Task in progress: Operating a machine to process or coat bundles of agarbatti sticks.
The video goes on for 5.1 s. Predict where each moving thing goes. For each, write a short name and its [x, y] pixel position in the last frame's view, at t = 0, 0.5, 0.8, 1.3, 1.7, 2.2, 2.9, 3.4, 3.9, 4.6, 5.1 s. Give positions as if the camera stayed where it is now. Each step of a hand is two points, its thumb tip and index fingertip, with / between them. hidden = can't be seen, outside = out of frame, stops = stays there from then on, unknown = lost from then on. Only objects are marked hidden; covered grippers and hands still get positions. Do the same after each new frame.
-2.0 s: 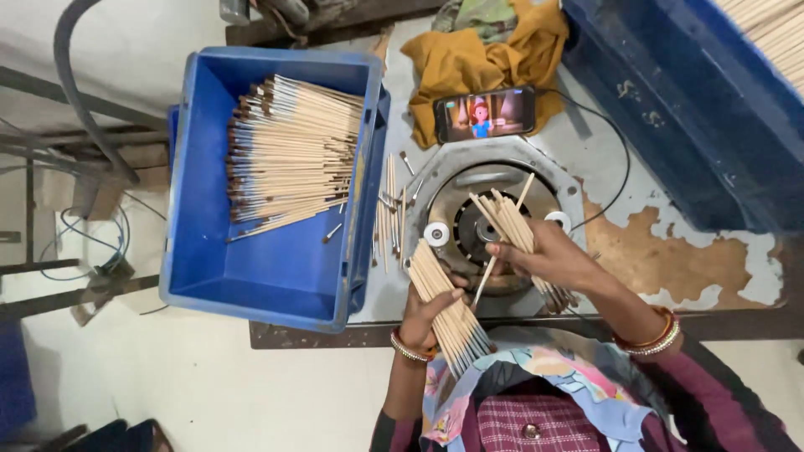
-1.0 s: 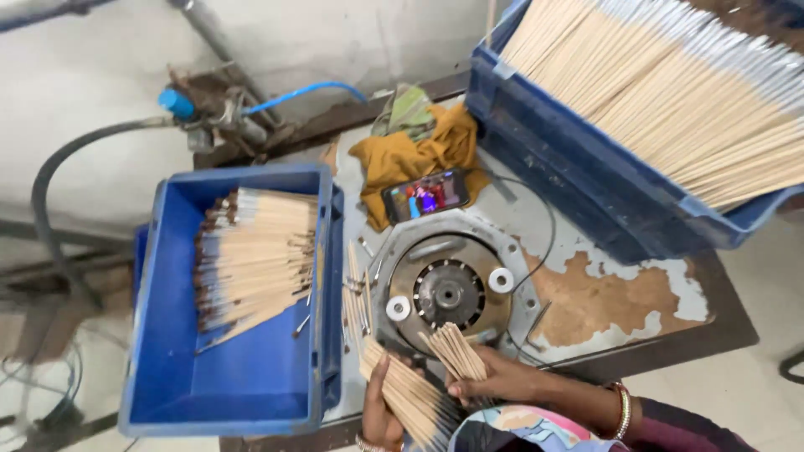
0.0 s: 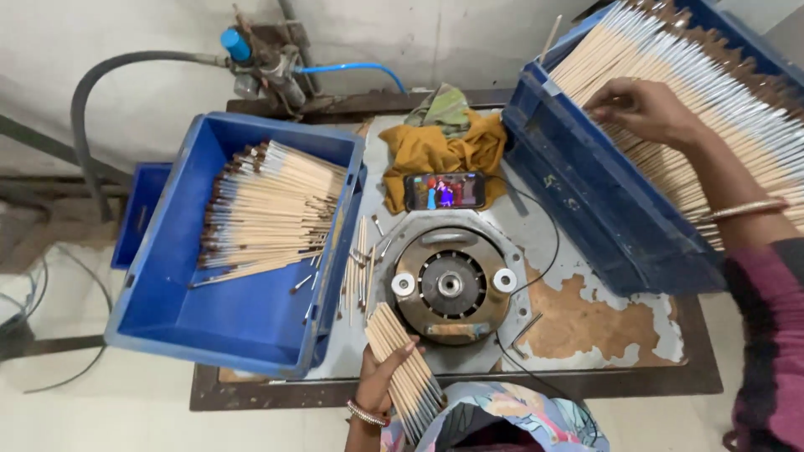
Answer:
bundle of wooden-handled brushes: [407, 372] [432, 366] [402, 381] [405, 387] [406, 371] [401, 376] [402, 386] [405, 353] [405, 369] [409, 370] [421, 355]
small bunch of wooden-handled brushes: hidden [459, 331] [511, 270] [463, 289] [482, 307] [461, 285] [452, 299] [495, 283] [477, 284] [469, 310] [504, 271]
left hand: [405, 346]/[404, 337] [449, 359]/[437, 330] [388, 341]/[392, 337] [409, 365]/[405, 355] [421, 351]/[413, 334] [410, 361]/[404, 347] [403, 356]/[400, 348] [415, 339]/[409, 329] [404, 346]/[401, 340] [426, 356]/[416, 334] [423, 332]/[425, 320]
right hand: [601, 113]/[594, 107] [459, 339]/[460, 332] [518, 268]/[511, 269] [455, 299]/[452, 294] [479, 314]/[472, 308] [457, 295]/[454, 290] [465, 298]/[455, 284] [484, 303]/[479, 290] [480, 298]/[473, 276] [466, 314]/[457, 298] [507, 284]/[511, 277]

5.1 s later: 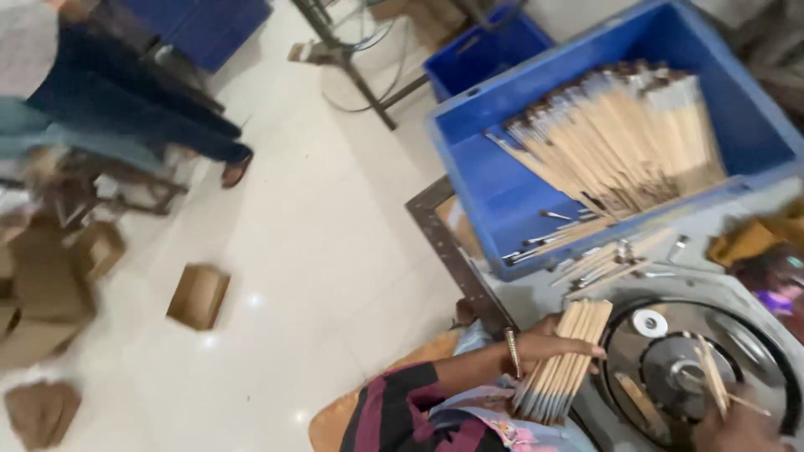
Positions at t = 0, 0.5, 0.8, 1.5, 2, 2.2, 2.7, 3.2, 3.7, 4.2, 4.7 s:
bundle of wooden-handled brushes: [565, 360] [561, 365] [549, 366] [550, 350] [538, 346] [556, 372] [535, 368] [554, 348] [549, 365] [539, 360] [551, 371]
small bunch of wooden-handled brushes: [716, 380] [624, 372] [673, 350] [710, 398] [680, 361] [601, 376] [645, 356] [708, 379] [654, 366] [666, 359] [621, 378]
left hand: [592, 349]/[597, 339] [585, 380]/[596, 351] [572, 359]/[570, 343] [580, 354]/[584, 334] [551, 355]/[550, 336] [576, 385]/[589, 356] [557, 357]/[558, 347] [580, 351]/[578, 340] [576, 368]/[581, 349] [560, 342]/[559, 337] [578, 380]/[593, 348]
right hand: [704, 394]/[717, 393] [629, 385]/[637, 368] [689, 379]/[698, 357] [685, 402]/[703, 385] [666, 372]/[677, 357] [619, 392]/[627, 381] [659, 365]/[667, 348] [678, 384]/[689, 374] [648, 377]/[657, 353] [675, 375]/[685, 353] [628, 395]/[642, 376]

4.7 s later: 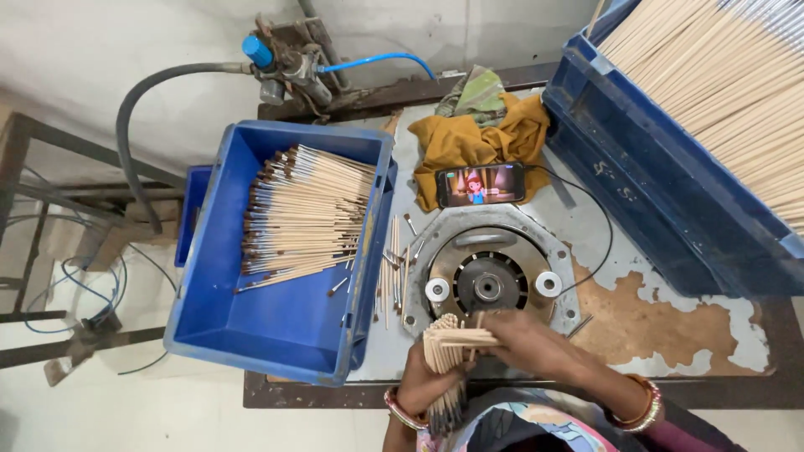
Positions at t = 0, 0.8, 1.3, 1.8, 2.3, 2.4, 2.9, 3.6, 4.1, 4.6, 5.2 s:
bundle of wooden-handled brushes: [443, 374] [444, 375] [433, 374] [440, 370] [437, 371] [443, 376] [429, 364] [438, 375] [440, 378] [428, 378] [439, 373]
small bunch of wooden-handled brushes: [475, 338] [469, 335] [494, 288] [502, 323] [490, 290] [492, 310] [513, 322] [502, 300] [470, 344] [489, 294] [509, 292]
left hand: [463, 362]/[453, 329] [464, 365]/[457, 340] [435, 352]/[433, 341] [456, 354]/[451, 337] [447, 362]/[442, 347] [459, 365]/[452, 342] [438, 345]/[437, 335] [442, 356]/[436, 346] [461, 373]/[452, 344] [427, 354]/[427, 345] [446, 352]/[444, 341]
right hand: [489, 344]/[483, 323] [484, 337]/[476, 315] [506, 294]/[500, 276] [505, 335]/[502, 317] [502, 302]/[492, 278] [494, 322]/[484, 293] [515, 337]/[505, 312] [517, 305]/[508, 287] [484, 340]/[476, 322] [500, 295]/[491, 278] [515, 306]/[497, 287]

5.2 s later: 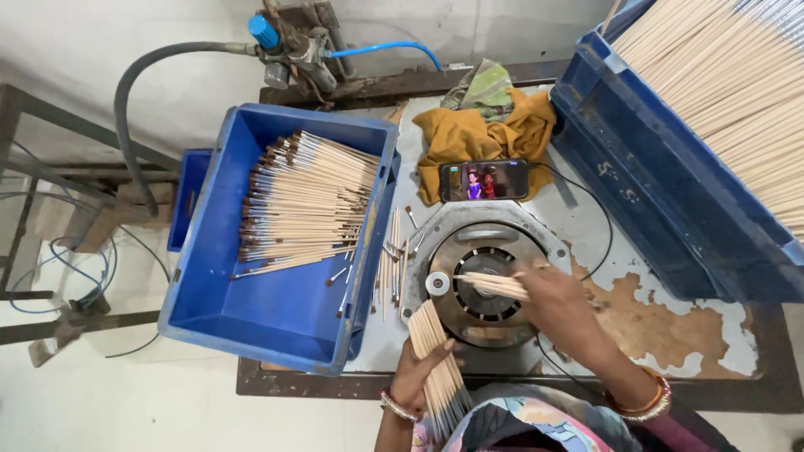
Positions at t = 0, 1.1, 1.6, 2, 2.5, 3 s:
small bunch of wooden-handled brushes: [507, 286] [490, 290] [522, 299] [486, 293] [508, 284] [485, 310]
right hand: [514, 301]/[496, 281] [497, 293]/[488, 269] [503, 319]/[495, 301] [498, 295]/[489, 273] [512, 299]/[514, 282] [486, 320]/[479, 294]

